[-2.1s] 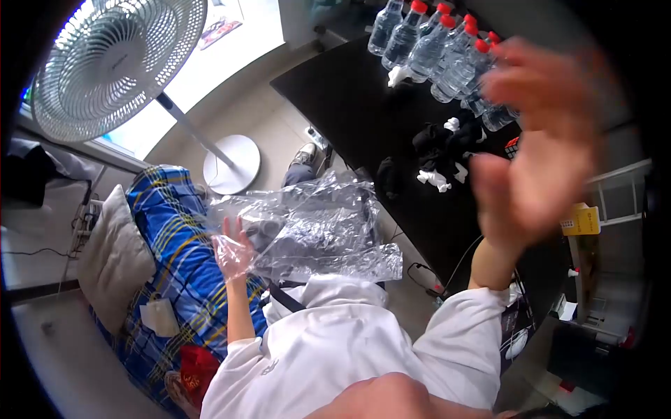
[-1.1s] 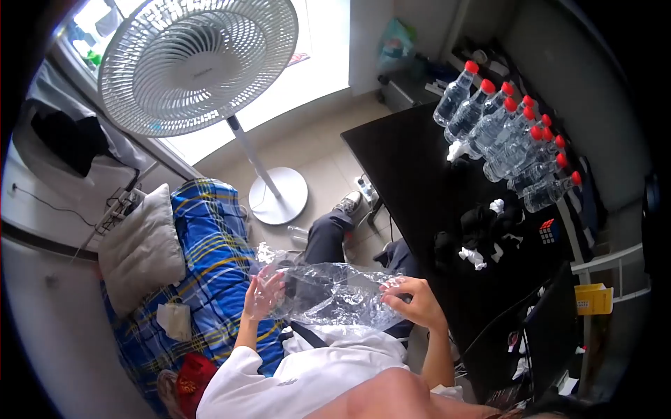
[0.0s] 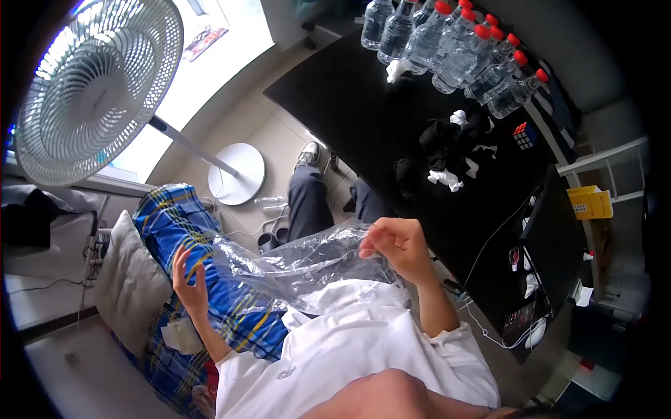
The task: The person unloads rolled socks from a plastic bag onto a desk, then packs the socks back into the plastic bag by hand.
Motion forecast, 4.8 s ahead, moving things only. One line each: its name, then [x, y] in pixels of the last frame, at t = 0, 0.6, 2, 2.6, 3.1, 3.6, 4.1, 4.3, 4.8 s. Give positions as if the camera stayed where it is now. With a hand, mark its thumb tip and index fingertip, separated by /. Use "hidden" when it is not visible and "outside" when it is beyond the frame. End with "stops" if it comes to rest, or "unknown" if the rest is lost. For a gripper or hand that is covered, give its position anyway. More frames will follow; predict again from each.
clear plastic bag: [304, 267] [328, 244] [306, 240] [312, 243] [321, 235] [334, 250] [329, 247] [331, 247] [318, 249]
small crumpled white sock: [446, 179] [446, 179] [414, 224] hidden hidden hidden hidden hidden hidden
small crumpled white sock: [472, 168] [472, 168] [472, 168] [465, 173] [459, 178] [448, 191] [448, 191] [448, 191] [434, 194]
rolled black sock: [406, 177] [406, 177] [430, 235] hidden hidden hidden hidden hidden hidden
rolled black sock: [445, 158] [445, 158] [445, 158] [445, 158] [477, 201] [391, 248] [332, 260] hidden hidden
left hand: [204, 264]/[189, 249] [321, 260]/[287, 221] [289, 248]/[258, 211] [297, 256]/[263, 224] [294, 244]/[275, 218] [317, 269]/[301, 232] [301, 266]/[287, 231] [297, 256]/[286, 228] [282, 260]/[277, 230]
right hand: [370, 233]/[364, 244] [395, 193]/[401, 169] [407, 231]/[417, 215] [437, 185]/[439, 155] [470, 209]/[486, 203] [385, 259]/[392, 241] [369, 289]/[369, 256] [457, 205]/[470, 182] [441, 201]/[447, 189]

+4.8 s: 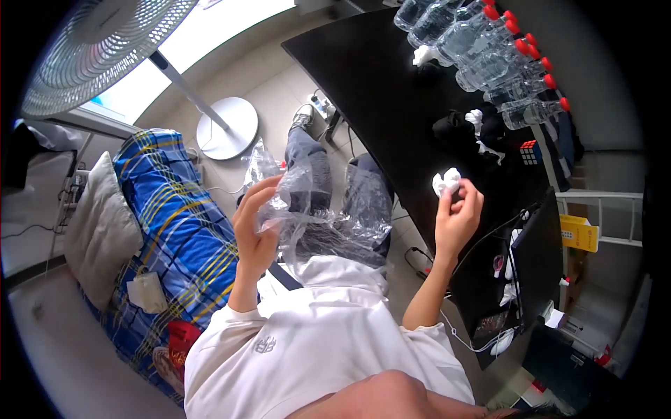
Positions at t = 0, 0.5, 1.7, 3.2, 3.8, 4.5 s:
clear plastic bag: [318, 215] [314, 211] [316, 207] [327, 212] [344, 207] [316, 208]
small crumpled white sock: [447, 182] [369, 220] hidden hidden hidden hidden
small crumpled white sock: [490, 152] [490, 152] [490, 152] [490, 152] [490, 152] [475, 131]
rolled black sock: [450, 128] [450, 128] [450, 128] [456, 145] hidden hidden
rolled black sock: [493, 127] [493, 127] [493, 127] [493, 127] [493, 127] [480, 148]
left hand: [276, 221]/[275, 187] [293, 214]/[295, 186] [270, 210]/[272, 182] [285, 220]/[296, 187] [303, 213]/[312, 190] [279, 210]/[282, 192]
right hand: [445, 191]/[454, 181] [367, 238]/[367, 220] [408, 189]/[416, 168] [452, 164]/[456, 148] [481, 154]/[492, 128] [467, 139]/[483, 128]

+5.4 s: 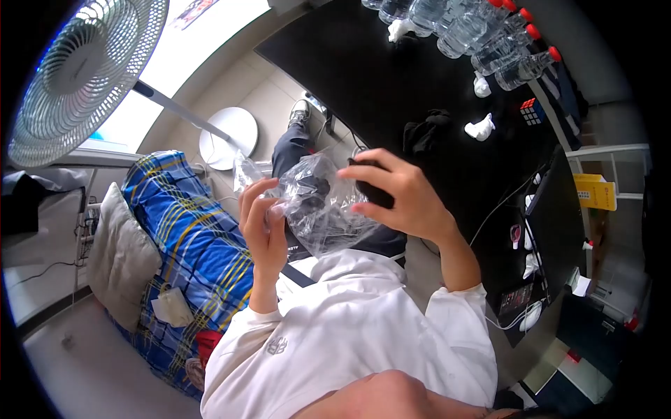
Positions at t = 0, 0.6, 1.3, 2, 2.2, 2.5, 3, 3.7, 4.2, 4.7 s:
clear plastic bag: [317, 204] [306, 212] [317, 231] [307, 229] [296, 226] [303, 227] [316, 228] [313, 229] [316, 230] [310, 230]
small crumpled white sock: [480, 128] [480, 128] [480, 128] [480, 128] [480, 128] [480, 128] [480, 128] [443, 151] [309, 224] hidden
loosely rolled black sock: [425, 133] [425, 133] [425, 133] [425, 133] [415, 162] [444, 208] hidden hidden hidden hidden
left hand: [276, 208]/[281, 200] [276, 220]/[260, 208] [291, 252]/[281, 224] [238, 217]/[248, 223] [236, 216]/[246, 223] [240, 213]/[254, 216] [251, 214]/[264, 218] [294, 215]/[295, 201] [277, 223]/[273, 212] [239, 221]/[246, 220]
right hand: [354, 208]/[344, 175] [361, 265]/[352, 220] [367, 240]/[362, 240] [424, 165]/[425, 142] [423, 170]/[428, 166] [440, 230]/[442, 209] [448, 159]/[460, 132] [442, 180]/[445, 169] [416, 184]/[419, 146] [480, 130]/[491, 121]

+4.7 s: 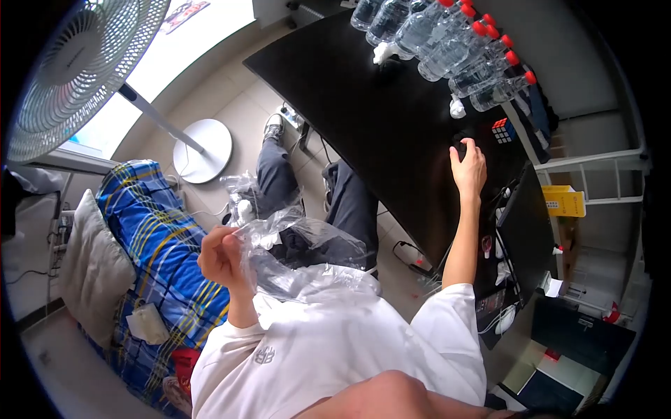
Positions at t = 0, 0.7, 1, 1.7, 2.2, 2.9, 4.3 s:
clear plastic bag: [299, 246] [297, 241] [290, 243] [294, 238] [286, 229] [302, 250] [292, 255]
rolled black sock: [462, 146] [361, 233] [354, 253] hidden hidden hidden hidden
rolled black sock: [389, 70] [389, 70] [389, 70] [389, 70] [383, 69] [369, 250] hidden
left hand: [230, 236]/[234, 235] [236, 225]/[243, 221] [235, 225]/[242, 223] [227, 223]/[234, 221] [220, 219]/[226, 221] [239, 228]/[247, 227] [235, 224]/[241, 220]
right hand: [454, 149]/[464, 141] [338, 241]/[344, 202] [345, 281]/[354, 231] [439, 108]/[442, 100] [373, 67]/[378, 55] [345, 245]/[343, 224] [314, 302]/[306, 260]

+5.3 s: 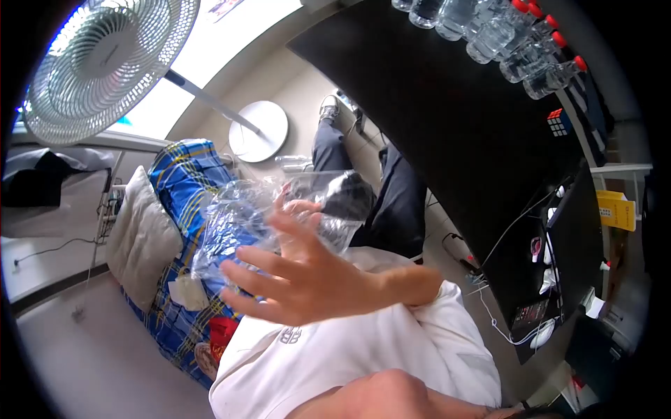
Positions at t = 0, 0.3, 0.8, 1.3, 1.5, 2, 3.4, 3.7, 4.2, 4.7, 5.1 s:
clear plastic bag: [278, 215] [289, 219] [380, 148] [373, 123] [362, 124] [455, 76] hidden [323, 42] [313, 122] [308, 168] [309, 179]
left hand: [290, 219]/[295, 189] [317, 226]/[307, 181] [335, 226]/[320, 157] [285, 239]/[308, 191] [286, 201]/[309, 176] [419, 73]/[403, 39] unknown
right hand: [261, 291]/[257, 282] [368, 262]/[375, 193] [392, 245]/[409, 183] [387, 209]/[373, 159] [335, 223]/[354, 172] [366, 220]/[368, 202] unknown

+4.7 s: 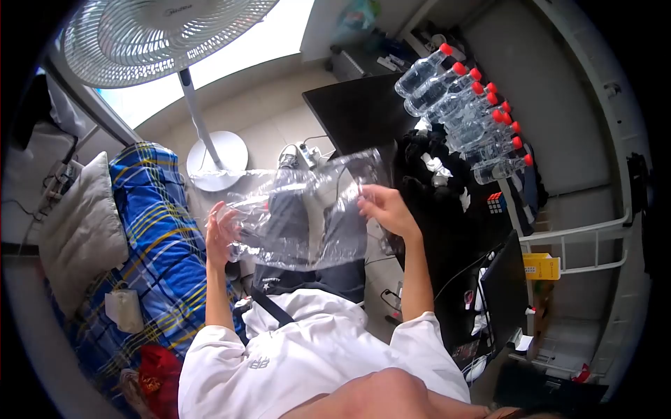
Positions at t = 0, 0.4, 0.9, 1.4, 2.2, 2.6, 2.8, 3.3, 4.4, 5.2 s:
clear plastic bag: [297, 213] [295, 223] [309, 227] [297, 235] [296, 233] [311, 239] [308, 243] [322, 248] [322, 253] [337, 248]
left hand: [210, 219]/[221, 203] [205, 227]/[216, 210] [217, 220]/[221, 202] [325, 287]/[329, 239] [313, 267]/[307, 229] [316, 252]/[316, 240] [314, 250]/[314, 243] [292, 231]/[293, 225] [261, 238]/[261, 230] [298, 237]/[300, 228]
right hand: [362, 202]/[354, 190] [344, 216]/[341, 190] [344, 226]/[349, 197] [310, 274]/[302, 240] [317, 258]/[308, 248] [328, 253]/[324, 246] [333, 252]/[332, 249] [400, 195]/[405, 180] [437, 213]/[449, 192] [412, 270]/[409, 248]

